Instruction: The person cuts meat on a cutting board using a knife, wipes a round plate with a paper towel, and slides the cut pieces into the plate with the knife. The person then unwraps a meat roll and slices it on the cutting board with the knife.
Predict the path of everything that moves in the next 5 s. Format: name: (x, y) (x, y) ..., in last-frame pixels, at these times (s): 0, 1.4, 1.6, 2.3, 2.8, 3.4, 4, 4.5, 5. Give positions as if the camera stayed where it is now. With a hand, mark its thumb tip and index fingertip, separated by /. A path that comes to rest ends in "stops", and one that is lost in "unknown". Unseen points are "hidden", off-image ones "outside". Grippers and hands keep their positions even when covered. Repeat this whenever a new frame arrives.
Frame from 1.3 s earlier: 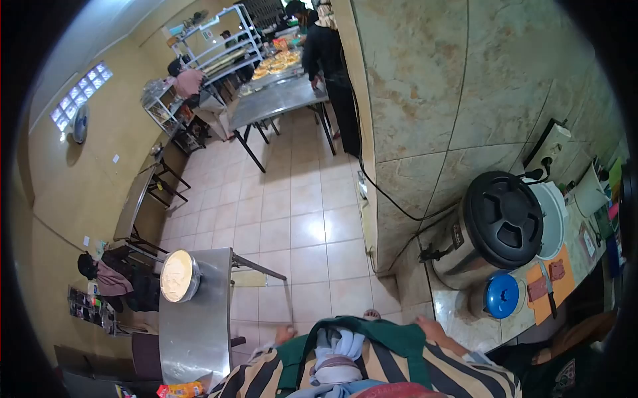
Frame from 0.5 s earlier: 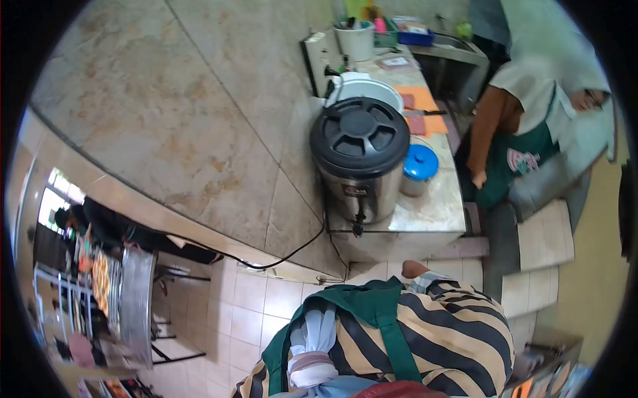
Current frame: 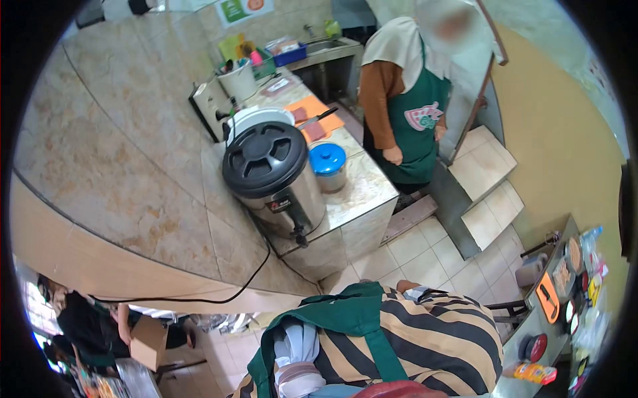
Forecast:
left hand: (288, 318)/(284, 310) (299, 320)/(299, 317) (313, 314)/(310, 314) (333, 378)/(334, 388) unknown
right hand: (394, 293)/(396, 290) (391, 276)/(392, 275) (410, 270)/(410, 268) (422, 270)/(422, 270) (430, 259)/(432, 260) (448, 237)/(448, 239) (427, 155)/(426, 155) (345, 105)/(339, 103) (326, 112)/(317, 112)

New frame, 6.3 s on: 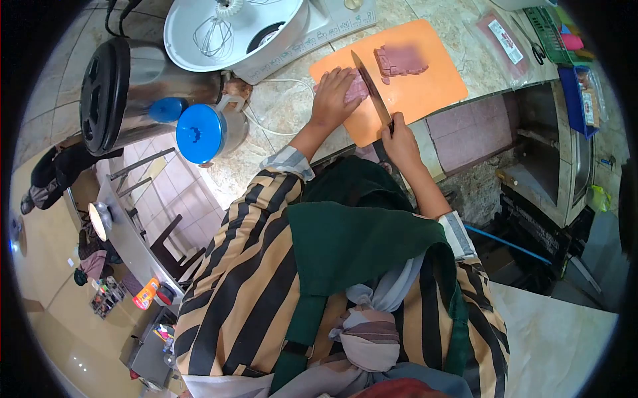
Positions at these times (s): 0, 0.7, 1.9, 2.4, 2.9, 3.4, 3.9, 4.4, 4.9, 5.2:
black-handled kitchen knife: (376, 97) (364, 87) (363, 91) (361, 90) (366, 99) (377, 95) (360, 97) stops
right hand: (386, 125)/(392, 123) (377, 117)/(379, 94) (370, 107)/(377, 111) (371, 114)/(376, 114) (372, 121)/(376, 122) (384, 116)/(390, 118) (369, 118)/(375, 119) (367, 112)/(370, 111) (365, 114)/(367, 112) (367, 120)/(370, 118)

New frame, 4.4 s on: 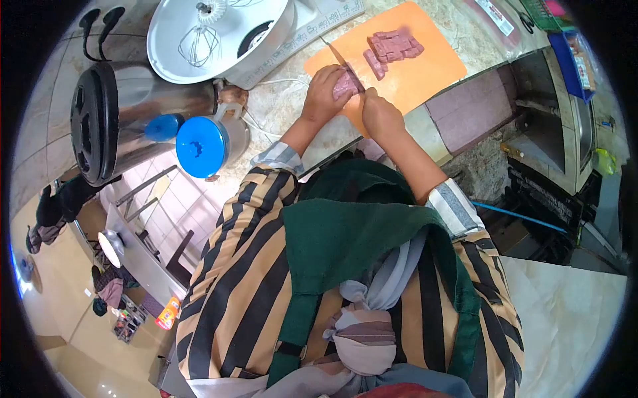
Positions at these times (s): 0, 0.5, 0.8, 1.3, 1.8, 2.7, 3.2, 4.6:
black-handled kitchen knife: (356, 82) (355, 84) (357, 86) (377, 85) (358, 90) (354, 92) (354, 95) (381, 125)
left hand: (353, 92)/(345, 69) (353, 92)/(347, 71) (353, 93)/(347, 70) (354, 94)/(344, 71) (345, 95)/(339, 72) (344, 95)/(339, 73) (346, 97)/(339, 75) (338, 100)/(331, 73)
right hand: (370, 102)/(372, 101) (367, 104)/(369, 102) (371, 111)/(372, 108) (386, 109)/(390, 109) (369, 111)/(376, 112) (363, 112)/(365, 111) (364, 115)/(367, 113) (393, 148)/(395, 149)

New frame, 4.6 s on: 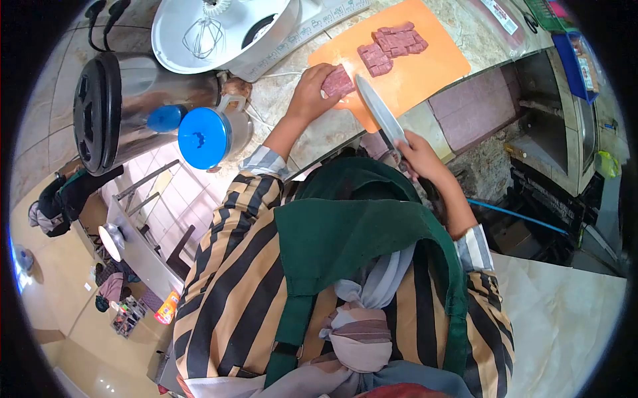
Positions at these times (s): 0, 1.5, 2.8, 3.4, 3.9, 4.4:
black-handled kitchen knife: (385, 119) (401, 113) (372, 75) (363, 75) (358, 72) (356, 70)
pink block of meat: (337, 84) (348, 70) (350, 69) (347, 74) stops
left hand: (342, 94)/(335, 67) (352, 82)/(340, 56) (355, 80)/(344, 57) stops
right hand: (397, 142)/(399, 144) (417, 139)/(420, 141) (388, 96)/(393, 97) (378, 90)/(383, 93) (373, 87)/(380, 92) (372, 90)/(376, 89)

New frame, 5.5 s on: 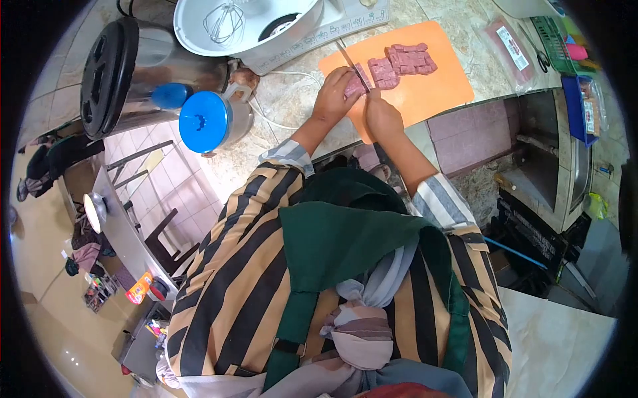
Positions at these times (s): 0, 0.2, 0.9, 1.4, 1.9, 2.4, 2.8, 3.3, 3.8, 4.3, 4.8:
black-handled kitchen knife: (363, 82) (372, 100) (366, 92) (365, 95) (360, 89) (360, 87) (359, 89) (359, 87) (370, 91) (363, 94) (356, 94)
left hand: (360, 94)/(353, 73) (362, 92)/(354, 71) (354, 94)/(347, 73) (354, 95)/(347, 74) (355, 95)/(349, 76) (355, 95)/(349, 75) (354, 95)/(348, 75) (355, 95)/(347, 75) (356, 95)/(347, 73) (346, 96)/(337, 77) (345, 97)/(340, 78)
right hand: (370, 103)/(375, 102) (380, 120)/(386, 120) (376, 111)/(384, 111) (378, 114)/(382, 114) (372, 107)/(376, 108) (367, 105)/(371, 104) (368, 106)/(373, 105) (369, 105)/(373, 105) (378, 111)/(385, 111) (375, 119)/(381, 114) (368, 116)/(373, 111)

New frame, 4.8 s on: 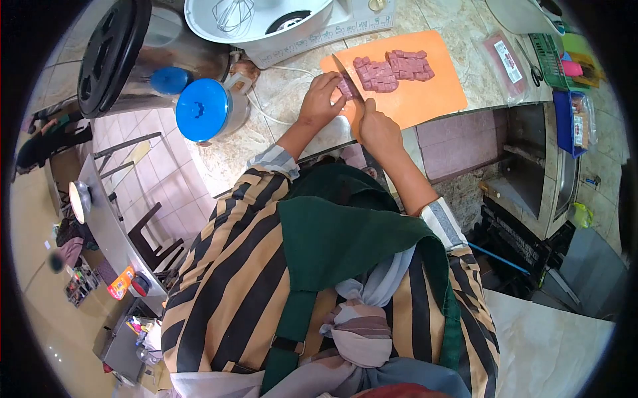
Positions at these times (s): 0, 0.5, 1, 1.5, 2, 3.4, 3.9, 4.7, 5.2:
black-handled kitchen knife: (356, 95) (355, 94) (351, 89) (350, 87) (351, 89) (362, 101) (349, 111) (376, 100) (441, 113)
pink block of meat: (345, 88) (346, 89) (345, 88) (345, 89) (344, 88) (343, 89) (341, 87) (355, 77) (360, 77)
left hand: (345, 97)/(341, 77) (346, 97)/(342, 78) (346, 98)/(342, 80) (347, 98)/(342, 81) (348, 97)/(344, 80) (347, 99)/(342, 80) (327, 94)/(321, 76) (344, 89)/(338, 67) (354, 94)/(346, 57)
right hand: (366, 116)/(371, 112) (368, 115)/(372, 113) (361, 109)/(364, 108) (360, 110)/(363, 108) (360, 111)/(362, 108) (372, 122)/(376, 121) (365, 135)/(372, 134) (387, 124)/(394, 122) (460, 141)/(459, 133)

